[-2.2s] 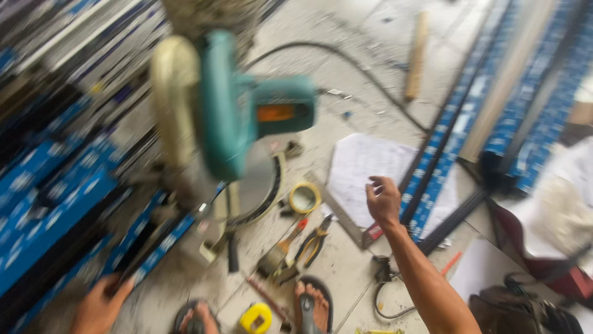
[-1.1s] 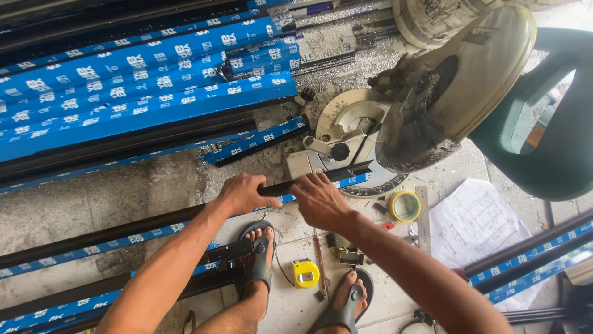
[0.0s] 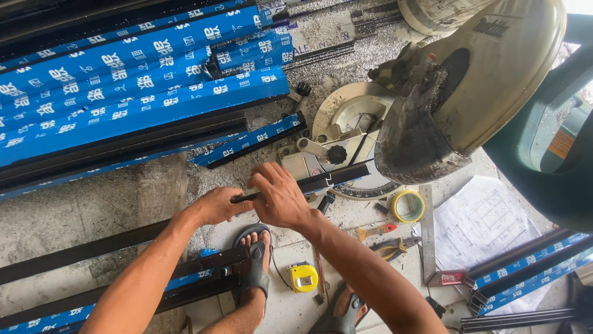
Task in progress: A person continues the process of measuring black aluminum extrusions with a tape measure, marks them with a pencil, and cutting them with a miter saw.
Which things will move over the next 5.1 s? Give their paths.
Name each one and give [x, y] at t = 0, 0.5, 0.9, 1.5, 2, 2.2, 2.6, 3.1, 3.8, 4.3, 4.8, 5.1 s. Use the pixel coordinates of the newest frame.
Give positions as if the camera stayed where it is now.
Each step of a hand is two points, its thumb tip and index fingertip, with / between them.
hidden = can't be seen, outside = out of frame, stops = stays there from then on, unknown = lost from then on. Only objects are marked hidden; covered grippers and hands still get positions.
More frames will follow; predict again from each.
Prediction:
long black aluminum extrusion with blue film: [158, 232] [169, 219] [178, 205] [197, 198] [197, 199] [196, 201] [188, 201] [174, 208] [165, 214] [157, 217] [181, 211] [182, 205]
teal miter saw: [463, 111] [463, 111] [463, 111] [463, 111] [463, 111] [463, 111] [463, 111] [463, 111] [463, 111] [463, 111] [451, 120] [456, 131]
left hand: [257, 206]/[243, 211] [269, 202]/[249, 190] [287, 181]/[281, 154] [291, 180]/[280, 161] [297, 182]/[283, 160] [298, 182]/[284, 159] [296, 179]/[283, 162] [299, 178]/[284, 157] [301, 181]/[286, 155] [302, 179]/[284, 152] [305, 173]/[283, 145] [302, 171]/[280, 155]
right hand: [257, 196]/[252, 188] [267, 187]/[266, 188] [301, 186]/[311, 173] [309, 190]/[318, 172] [312, 190]/[320, 174] [314, 190]/[321, 172] [321, 182]/[353, 157] [329, 181]/[331, 171] [326, 164]/[339, 153] [326, 162]/[344, 155] [591, 98]/outside [539, 158]/outside

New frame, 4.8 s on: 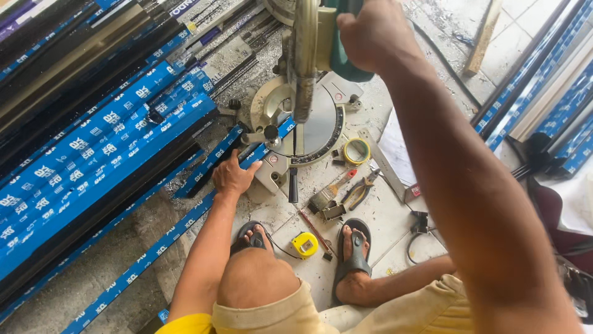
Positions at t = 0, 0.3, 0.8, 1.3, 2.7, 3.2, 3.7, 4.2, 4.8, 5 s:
teal miter saw: [315, 65] [319, 69] [320, 98] [314, 101] [314, 102] [313, 101] [312, 105] [310, 108] stops
right hand: [346, 12]/[360, 11] [346, 55]/outside [327, 143]/[350, 98] [324, 147]/[346, 108] [322, 149]/[344, 112] [321, 153]/[343, 117] [320, 159]/[338, 128] [318, 162]/[335, 136] [317, 163]/[333, 139] [316, 167]/[331, 145]

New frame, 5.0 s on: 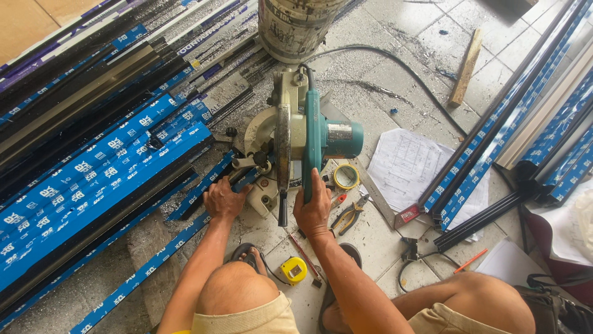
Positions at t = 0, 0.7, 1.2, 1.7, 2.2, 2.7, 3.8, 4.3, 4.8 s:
long black aluminum extrusion with blue film: [174, 245] [164, 252] [155, 259] [162, 254] [182, 239] [186, 238] [160, 263] [163, 264] [158, 267]
teal miter saw: [298, 137] [295, 102] [291, 96] [312, 94] [312, 94] [312, 94] [307, 129] [303, 133] [306, 138]
right hand: [303, 190]/[315, 169] [305, 110]/[323, 42] [302, 80]/[331, 19] [299, 148]/[301, 137] [361, 185]/[361, 165] outside [307, 167]/[323, 128] [307, 177]/[323, 143] [309, 192]/[326, 173]

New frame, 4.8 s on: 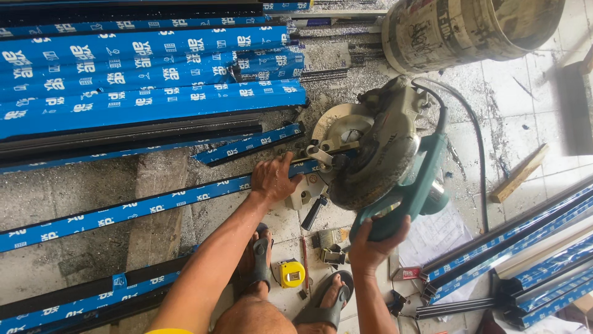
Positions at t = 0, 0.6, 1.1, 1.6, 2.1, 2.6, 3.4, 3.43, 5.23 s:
long black aluminum extrusion with blue film: [165, 202] [175, 201] [175, 201] [188, 199] [222, 214] [210, 216] [270, 202] [272, 199] [329, 181]
teal miter saw: [382, 158] [421, 153] [451, 135] stops
left hand: [303, 175]/[290, 153] [303, 176]/[289, 154] [307, 178]/[288, 158] [306, 177]/[285, 160] [304, 205]/[283, 188] [287, 206]/[271, 191] [241, 218]/[230, 207] [234, 220]/[222, 208] [184, 230]/[190, 195]
right hand: [370, 222]/[407, 219] [449, 198]/[534, 160] [439, 177]/[446, 161] [325, 163]/[328, 166] [341, 234]/[334, 233] [295, 202]/[303, 186] [344, 199]/[336, 183] [357, 194]/[346, 182] [378, 192]/[383, 181]

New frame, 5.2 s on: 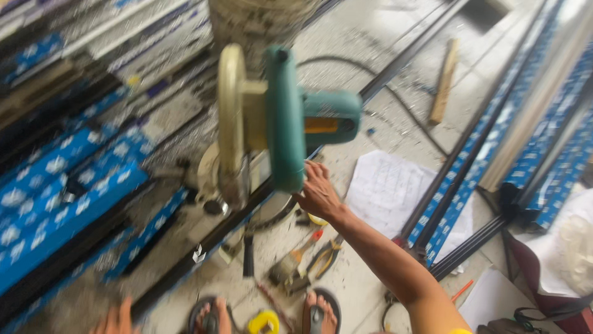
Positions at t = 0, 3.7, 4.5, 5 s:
long black aluminum extrusion with blue film: [255, 202] [276, 167] stops
yellow tape measure: [263, 324] [228, 281] [223, 275] [217, 279]
right hand: [291, 190]/[290, 177] [325, 182]/[322, 178] [365, 128]/[361, 124] [362, 127]/[358, 123]

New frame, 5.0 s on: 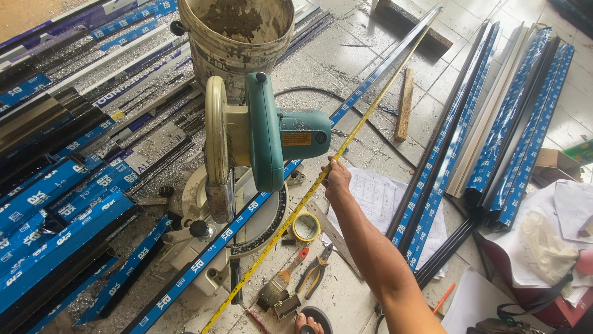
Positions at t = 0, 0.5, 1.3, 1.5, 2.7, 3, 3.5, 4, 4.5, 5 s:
long black aluminum extrusion with blue film: [262, 198] [262, 198] [143, 309] [140, 311] [139, 316] outside outside stops
yellow tape measure: [206, 329] outside outside stops
red pencil: [257, 321] [257, 321] [215, 323] outside [173, 315] outside outside [82, 333] outside [75, 333]
right hand: [334, 159]/[330, 156] [321, 163]/[316, 161] [262, 331]/[254, 324] outside/[243, 327] [241, 293]/[236, 294] [213, 292]/[211, 294] [173, 300]/[172, 300] [181, 297]/[180, 297] stops

